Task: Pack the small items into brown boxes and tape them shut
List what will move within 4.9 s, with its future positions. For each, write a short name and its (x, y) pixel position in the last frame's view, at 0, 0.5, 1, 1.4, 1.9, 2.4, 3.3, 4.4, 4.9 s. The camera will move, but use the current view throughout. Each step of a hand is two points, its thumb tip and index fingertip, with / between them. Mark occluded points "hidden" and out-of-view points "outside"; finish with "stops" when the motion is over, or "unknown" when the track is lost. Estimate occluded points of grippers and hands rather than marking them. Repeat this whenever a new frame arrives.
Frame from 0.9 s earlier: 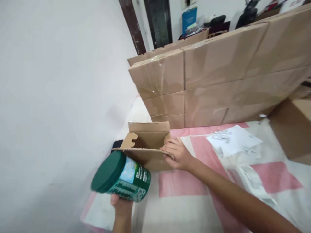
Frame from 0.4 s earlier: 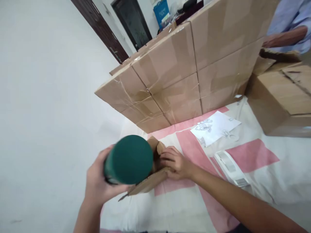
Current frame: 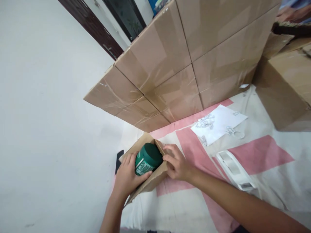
green plastic canister: (147, 159) (153, 159) (154, 159) (155, 162) (153, 165) (153, 164) (153, 162) (158, 154) (156, 157)
left hand: (149, 169)/(140, 154) (154, 167)/(150, 150) (154, 167)/(153, 147) (142, 171)/(152, 154) (143, 180)/(141, 170) unknown

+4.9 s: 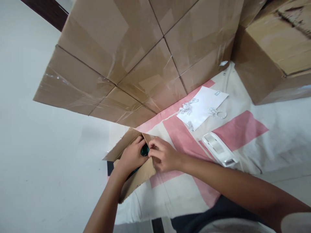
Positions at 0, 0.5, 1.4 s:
green plastic canister: (143, 152) (143, 158) (143, 173)
small brown cardboard box: (134, 163) (134, 164) (137, 172)
right hand: (153, 158)/(151, 159) (155, 155)/(151, 155) (153, 178)/(142, 147)

